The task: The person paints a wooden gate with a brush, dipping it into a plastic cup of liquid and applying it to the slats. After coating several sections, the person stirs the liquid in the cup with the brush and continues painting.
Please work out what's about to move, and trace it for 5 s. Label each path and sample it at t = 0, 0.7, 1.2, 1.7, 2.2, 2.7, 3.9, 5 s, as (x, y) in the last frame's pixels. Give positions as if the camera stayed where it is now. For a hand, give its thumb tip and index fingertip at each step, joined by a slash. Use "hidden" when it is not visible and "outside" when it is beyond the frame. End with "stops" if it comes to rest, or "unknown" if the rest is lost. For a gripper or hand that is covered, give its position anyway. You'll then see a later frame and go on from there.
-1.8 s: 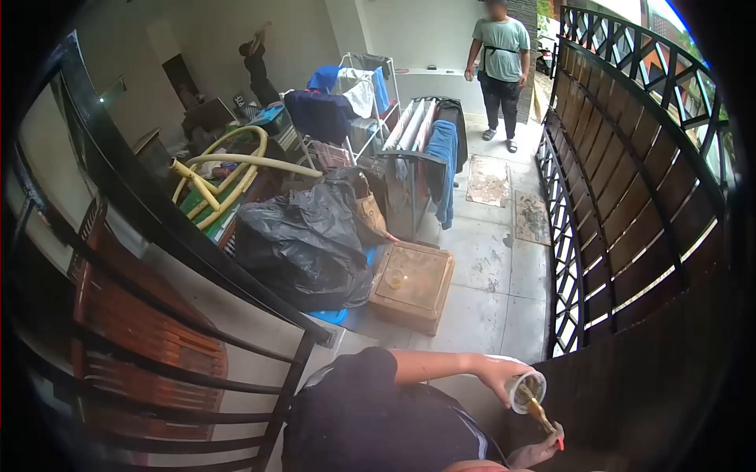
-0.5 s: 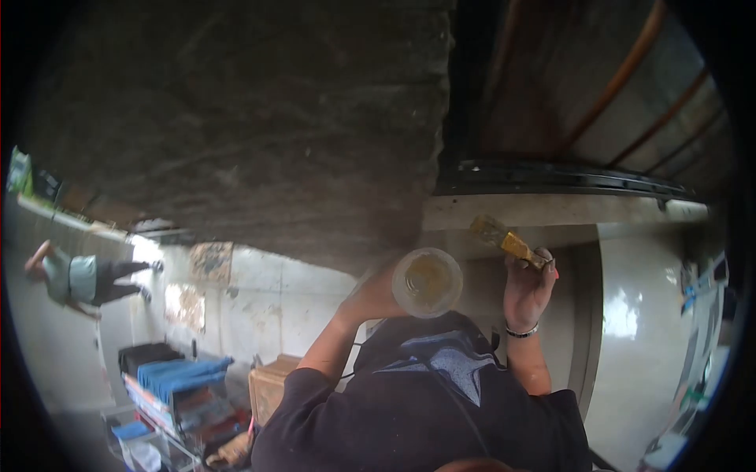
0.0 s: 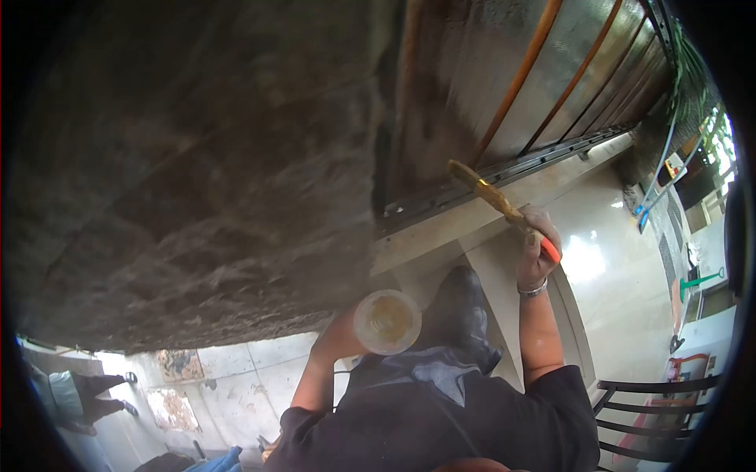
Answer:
clear plastic cup: (387, 322) (438, 300) (437, 308) (438, 321) (439, 290) (544, 220) (622, 162) (638, 156)
paintbrush with orange-tipped handle: (506, 208) (587, 190) (586, 191) (598, 180) (625, 188) (635, 151) (624, 129) (643, 125)
left hand: (397, 348)/(390, 299) (445, 320)/(438, 274) (444, 326)/(438, 287) (450, 337)/(447, 301) (455, 314)/(441, 273) (555, 250)/(544, 195) (626, 181)/(622, 150) (644, 176)/(638, 148)
right hand: (529, 236)/(529, 219) (593, 206)/(593, 197) (586, 204)/(589, 199) (595, 187)/(602, 183) (624, 195)/(628, 190) (634, 155)/(637, 152) (622, 141)/(627, 132) (641, 130)/(646, 126)

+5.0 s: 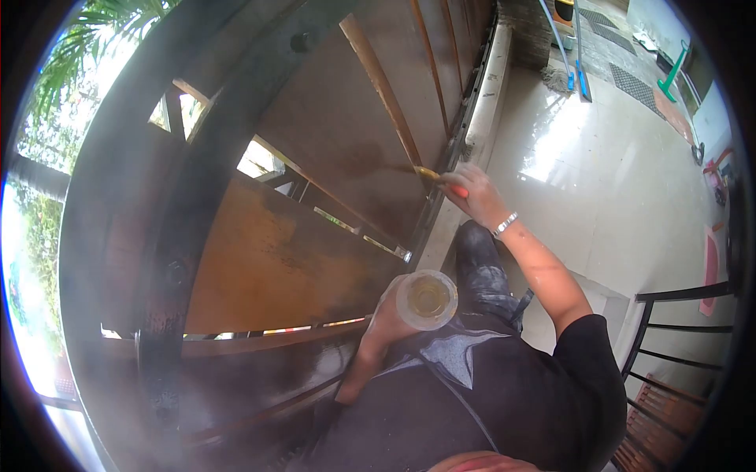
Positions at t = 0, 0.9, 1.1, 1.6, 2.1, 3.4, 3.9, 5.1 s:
paintbrush with orange-tipped handle: (442, 181) (429, 164) (428, 145) (433, 171) (423, 156) (385, 67) (429, 161) (435, 188)
right hand: (443, 191)/(445, 181) (433, 169)/(433, 160) (430, 149)/(429, 139) (432, 178)/(435, 172) (423, 162)/(421, 151) (387, 87)/(381, 62) (440, 175)/(430, 164) (431, 195)/(433, 188)

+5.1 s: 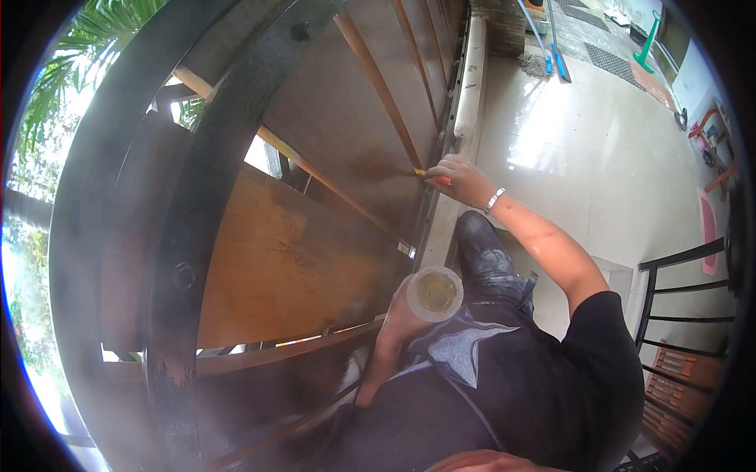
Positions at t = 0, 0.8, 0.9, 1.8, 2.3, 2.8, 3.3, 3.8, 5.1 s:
clear plastic cup: (435, 294) (431, 296) (433, 295) (429, 301) (434, 299) (428, 282) (443, 292) (435, 279) (431, 255)
paintbrush with orange-tipped handle: (432, 176) (426, 166) (427, 173) (421, 154) (429, 172) (464, 266) (455, 301) (462, 265) (487, 190)
left hand: (456, 313)/(443, 275) (447, 304)/(436, 280) (452, 308)/(444, 282) (444, 311)/(432, 284) (446, 316)/(435, 283) (439, 295)/(417, 264) (450, 303)/(431, 274) (444, 296)/(421, 265) (453, 272)/(425, 241)
right hand: (429, 184)/(431, 176) (429, 172)/(427, 163) (428, 178)/(426, 172) (420, 160)/(418, 151) (431, 177)/(428, 172) (478, 274)/(473, 266) (460, 309)/(452, 300) (485, 252)/(475, 258) (513, 194)/(498, 191)

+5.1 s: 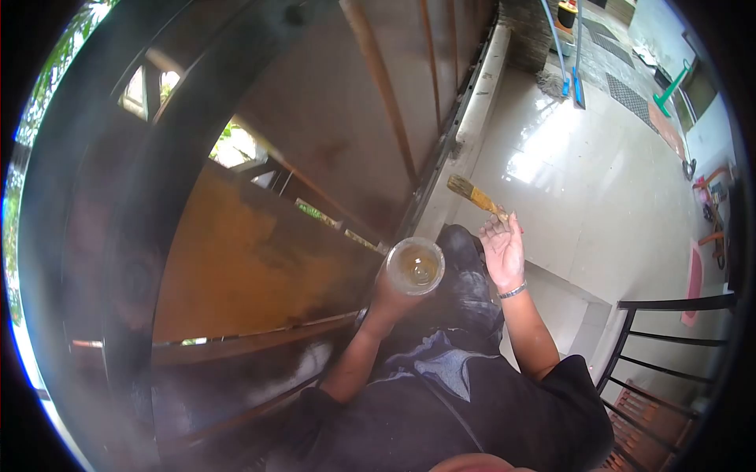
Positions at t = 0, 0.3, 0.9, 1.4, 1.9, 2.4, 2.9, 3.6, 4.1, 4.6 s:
clear plastic cup: (416, 265) (424, 259) (424, 255) (421, 274) (403, 296) (424, 312) (422, 308) (436, 300) stops
paintbrush with orange-tipped handle: (487, 204) (501, 155) (493, 103) (489, 87) (474, 13) (482, 104) (473, 57) (472, 125) outside (488, 62)
left hand: (436, 288)/(412, 249) (446, 280)/(424, 240) (445, 274)/(427, 237) (440, 293)/(418, 252) (423, 311)/(403, 277) (441, 329)/(427, 296) (443, 325)/(426, 292) (451, 315)/(436, 280) (449, 319)/(434, 284) (448, 318)/(434, 286)
right hand: (515, 215)/(498, 208) (518, 165)/(508, 156) (509, 113)/(500, 107) (494, 99)/(493, 88) (476, 22)/(476, 10) (485, 116)/(484, 104) (475, 62)/(476, 60) (471, 131)/(471, 125) outside (485, 68)/(486, 58)

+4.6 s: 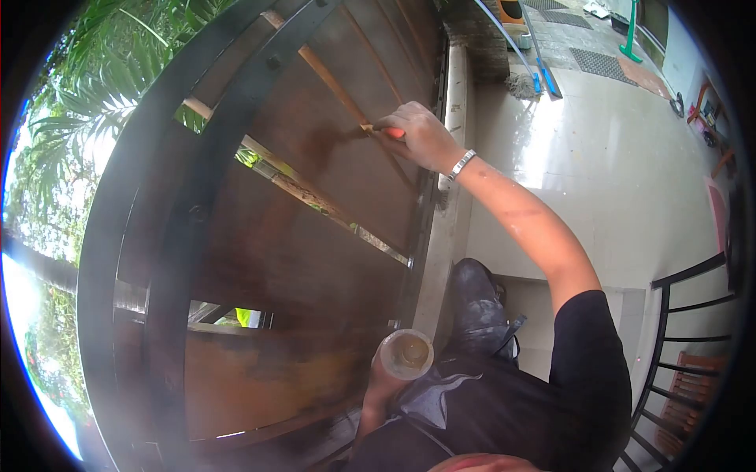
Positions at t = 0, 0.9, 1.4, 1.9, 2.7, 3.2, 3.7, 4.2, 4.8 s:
clear plastic cup: (406, 354) (412, 351) (411, 352) (410, 352) (409, 347) (416, 341) (421, 337) (427, 340) (413, 355)
paintbrush with orange-tipped handle: (383, 130) (401, 156) (366, 110) (410, 179) (341, 80) (406, 168) (360, 112) (404, 190) (339, 137)
left hand: (425, 364)/(407, 338) (432, 360)/(411, 333) (433, 361)/(410, 334) (429, 361)/(408, 334) (431, 355)/(411, 329) (434, 348)/(418, 323) (438, 345)/(424, 321) (441, 350)/(427, 322) (435, 366)/(420, 338)
right hand: (383, 137)/(379, 128) (399, 159)/(400, 154) (365, 115)/(366, 107) (411, 183)/(413, 181) (345, 89)/(343, 77) (404, 172)/(409, 171) (359, 121)/(362, 113) (405, 190)/(415, 194) (346, 143)/(346, 141)

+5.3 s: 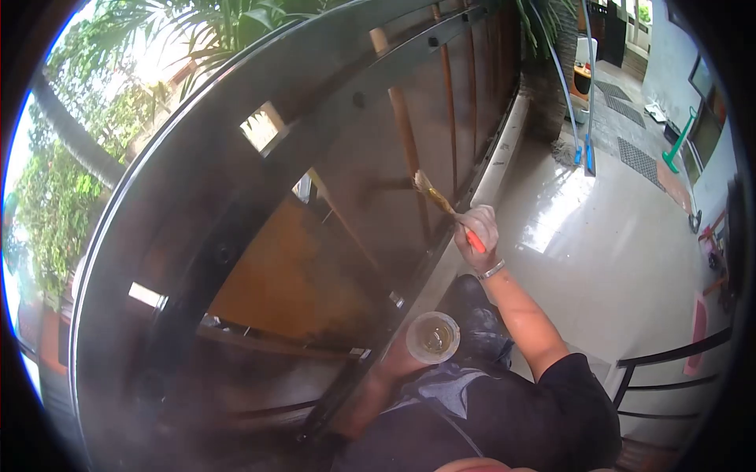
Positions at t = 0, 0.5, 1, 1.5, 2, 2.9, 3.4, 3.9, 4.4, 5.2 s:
clear plastic cup: (432, 337) (420, 343) (418, 345) (415, 343) (419, 345) (444, 338) (430, 332) (425, 340) (425, 342) (427, 349)
paintbrush with orange-tipped handle: (452, 212) (438, 164) (441, 234) (445, 146) (437, 229) (432, 227) (415, 144) (437, 191) (438, 154) (437, 211)
left hand: (450, 361)/(443, 320) (438, 361)/(422, 326) (433, 361)/(416, 327) (432, 361)/(414, 324) (433, 359)/(416, 324) (455, 356)/(444, 317) (445, 348)/(434, 318) (442, 352)/(433, 325) (442, 357)/(431, 325) (439, 362)/(424, 330)
right hand: (456, 222)/(457, 218) (440, 170)/(440, 160) (441, 240)/(440, 234) (446, 156)/(446, 144) (437, 232)/(438, 227) (429, 230)/(430, 227) (415, 148)/(418, 140) (439, 196)/(439, 188) (438, 162)/(440, 150) (439, 216)/(439, 209)

